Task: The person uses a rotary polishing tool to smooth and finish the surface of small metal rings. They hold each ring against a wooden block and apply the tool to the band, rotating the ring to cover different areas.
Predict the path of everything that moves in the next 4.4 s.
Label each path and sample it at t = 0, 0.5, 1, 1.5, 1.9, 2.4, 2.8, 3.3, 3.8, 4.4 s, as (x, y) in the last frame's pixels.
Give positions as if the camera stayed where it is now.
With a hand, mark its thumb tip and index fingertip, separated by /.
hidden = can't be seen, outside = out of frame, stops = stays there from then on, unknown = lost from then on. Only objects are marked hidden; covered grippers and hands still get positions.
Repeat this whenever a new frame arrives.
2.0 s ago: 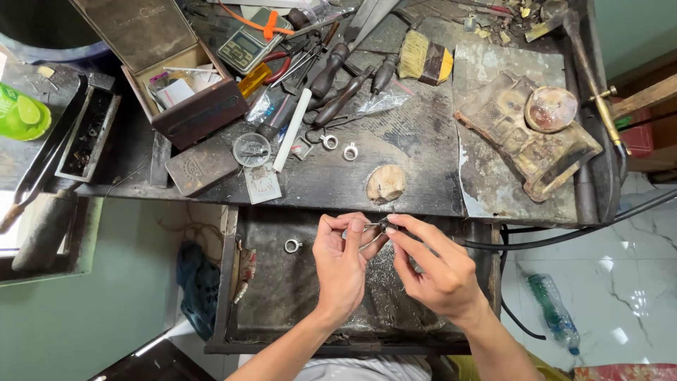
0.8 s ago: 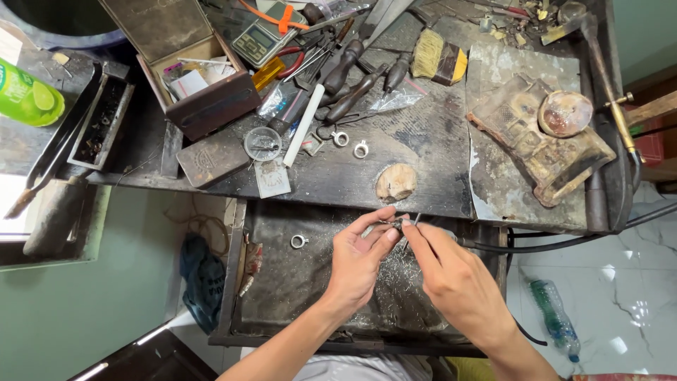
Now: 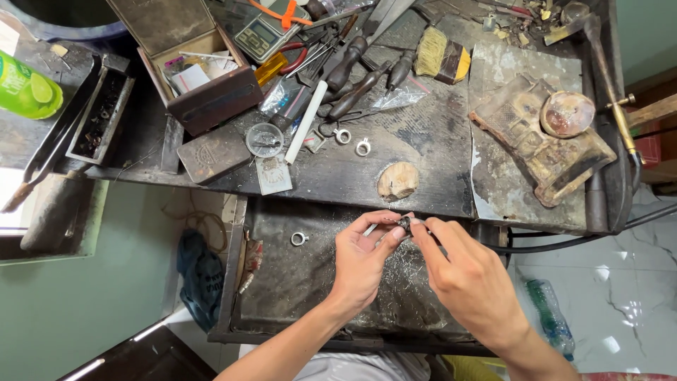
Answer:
silver rotary tool handpiece: (434, 233) (428, 225) (430, 230) (437, 234) (437, 234) (435, 234) (436, 232) (430, 227) (436, 225) (471, 234)
small T-shaped chuck key: (423, 228) (421, 216) (417, 234) (439, 241) (423, 235) (422, 235) (424, 233) (447, 165) (442, 136) (442, 136)
left hand: (403, 232)/(396, 220) (398, 227)/(390, 222) (404, 233)/(396, 234) (410, 236)/(398, 240) (412, 236)/(396, 245) (412, 235)/(396, 245) (414, 234)/(397, 246) (401, 222)/(390, 224) (400, 218)/(397, 220) (316, 157)/(309, 147)
right hand: (431, 242)/(416, 222) (449, 244)/(418, 212) (418, 236)/(433, 257) (435, 238)/(427, 237) (435, 234)/(432, 251) (428, 233)/(430, 248) (430, 231)/(433, 248) (441, 169)/(455, 152) (443, 237)/(404, 265) (454, 227)/(481, 224)

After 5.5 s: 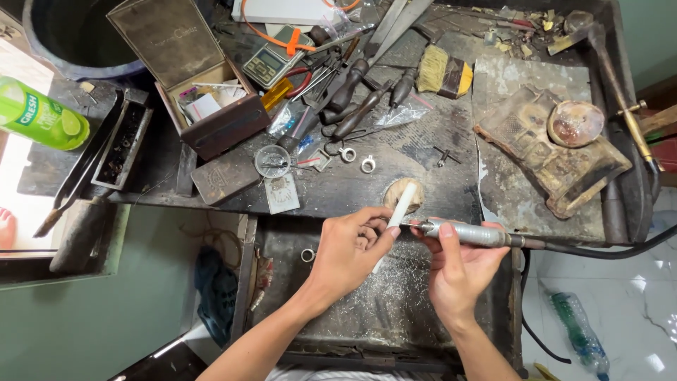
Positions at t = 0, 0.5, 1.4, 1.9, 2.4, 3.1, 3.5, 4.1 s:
silver rotary tool handpiece: (469, 234) (493, 219) (491, 187) (490, 184) (430, 165) stops
white wax stick: (397, 217) (313, 137) (314, 144) stops
silver ring: (308, 255) (308, 255) (403, 171) (409, 177) (409, 176) (412, 177) (417, 180) (419, 178)
graver with short dark bulb handle: (402, 89) (402, 89) (402, 89) (402, 89) (402, 89) (403, 90) (425, 109) (452, 221)
left hand: (396, 232)/(396, 218) (332, 182)/(320, 172) (406, 178)/(412, 157) (404, 181)/(413, 167) (407, 182)/(411, 174) (407, 179)/(412, 174) (410, 183)/(415, 176) (414, 180)/(417, 177)
right hand: (447, 228)/(478, 227) (475, 210)/(511, 209) (484, 185)/(512, 170) (480, 183)/(503, 173) (466, 190)/(457, 198) (411, 95)/(403, 86) (420, 123)/(423, 99) (427, 237)/(420, 210)

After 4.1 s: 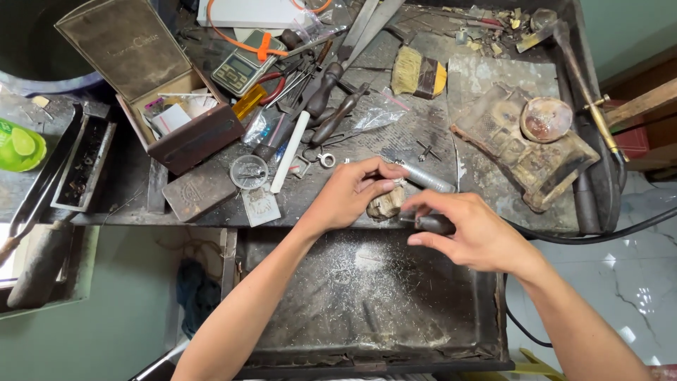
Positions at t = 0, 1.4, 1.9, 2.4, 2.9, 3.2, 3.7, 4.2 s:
silver ring: (399, 182) (401, 183) (402, 183) (401, 184) (401, 185) (403, 182) (395, 168) (403, 184)
graver with short dark bulb handle: (434, 223) (431, 186) (424, 188) (421, 188) (421, 188) (432, 185) (443, 186) (438, 191)
left hand: (395, 184)/(398, 180) (396, 183)/(397, 182) (398, 182)/(398, 182) (397, 184)/(399, 182) (398, 185)/(399, 182) (399, 179)/(404, 163) (393, 174)/(405, 150) (397, 181)/(402, 178)
right hand: (410, 240)/(402, 213) (415, 187)/(409, 190) (418, 186)/(423, 198) (420, 185)/(429, 199) (418, 188)/(430, 197) (420, 188)/(425, 189) (426, 180)/(414, 166) (422, 189)/(410, 182)

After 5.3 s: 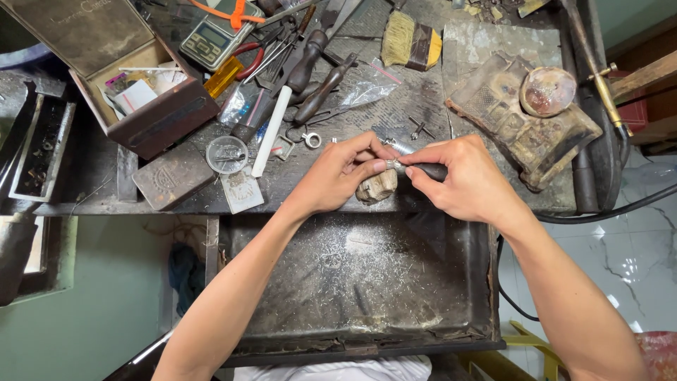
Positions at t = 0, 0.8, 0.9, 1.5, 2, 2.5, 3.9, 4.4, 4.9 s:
silver rotary tool handpiece: (403, 149) (403, 149) (403, 149) (403, 149) (403, 149) (403, 149) (422, 162) (476, 193) (483, 205)
graver with short dark bulb handle: (429, 170) (426, 169) (425, 169) (426, 166) (424, 170) (422, 173) (382, 82) stops
left hand: (387, 162)/(391, 159) (388, 162)/(391, 163) (387, 164)/(389, 162) (389, 165)/(392, 161) (389, 166)/(393, 161) (390, 168)/(394, 163) (382, 164)/(390, 155) (381, 164)/(393, 147) (380, 163)/(392, 145)
right hand: (413, 173)/(400, 166) (410, 167)/(409, 175) (410, 167)/(408, 176) (412, 162)/(421, 176) (408, 166)/(422, 177) (408, 172)/(423, 177) (425, 164)/(430, 150) (487, 180)/(491, 181) (482, 198)/(504, 193)

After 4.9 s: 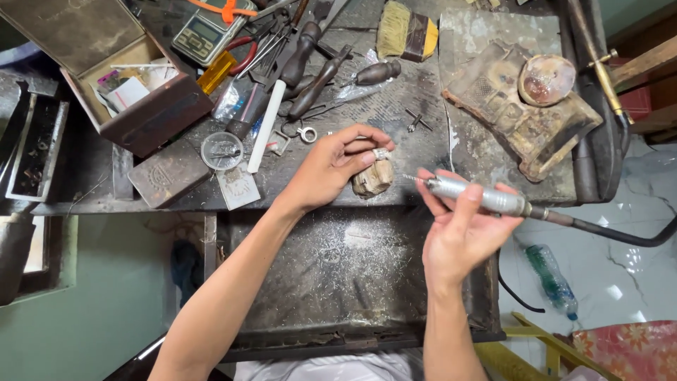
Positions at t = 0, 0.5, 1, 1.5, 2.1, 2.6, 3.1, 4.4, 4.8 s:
silver rotary tool handpiece: (478, 197) (457, 171) (456, 171) (454, 171) (453, 171) (452, 168) (453, 169) (457, 174) (450, 176)
left hand: (376, 156)/(388, 138) (375, 159)/(377, 155) (376, 158)/(376, 154) (376, 158)/(374, 155) stops
right hand: (479, 189)/(501, 184) (441, 159)/(479, 157) (437, 158)/(477, 155) (438, 159)/(473, 158) (438, 159)/(473, 157) (423, 156)/(474, 153) (425, 155)/(473, 153) (437, 161)/(470, 162) (420, 160)/(460, 164)

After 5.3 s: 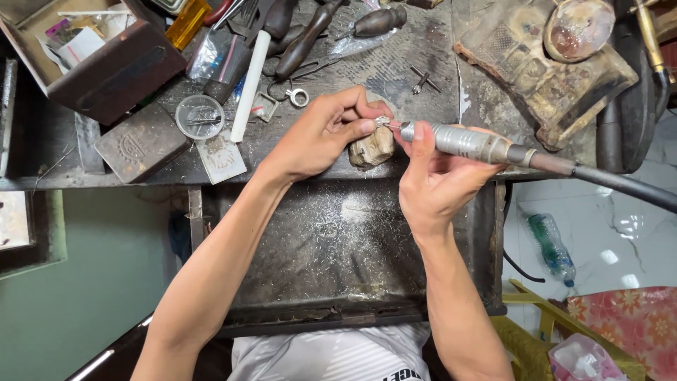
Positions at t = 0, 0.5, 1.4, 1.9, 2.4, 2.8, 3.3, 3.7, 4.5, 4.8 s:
silver rotary tool handpiece: (459, 142) (469, 145) (455, 150) (453, 146) (456, 141) (463, 140) (454, 134) (454, 136) (481, 148) (480, 147)
left hand: (376, 124)/(375, 127) (375, 125)/(373, 128) (374, 125)/(373, 128) (375, 125)/(374, 128) (375, 126)/(372, 128) (375, 126)/(372, 128) (374, 125)/(364, 128) (375, 124)/(362, 126) (368, 115)/(383, 102) (373, 116)/(384, 107)
right hand: (417, 125)/(470, 128) (441, 124)/(477, 129) (415, 131)/(475, 139) (404, 132)/(456, 135) (408, 129)/(455, 133) (422, 120)/(454, 124) (408, 129)/(487, 121) (408, 125)/(485, 119) (444, 126)/(474, 125) (443, 130)/(478, 130)

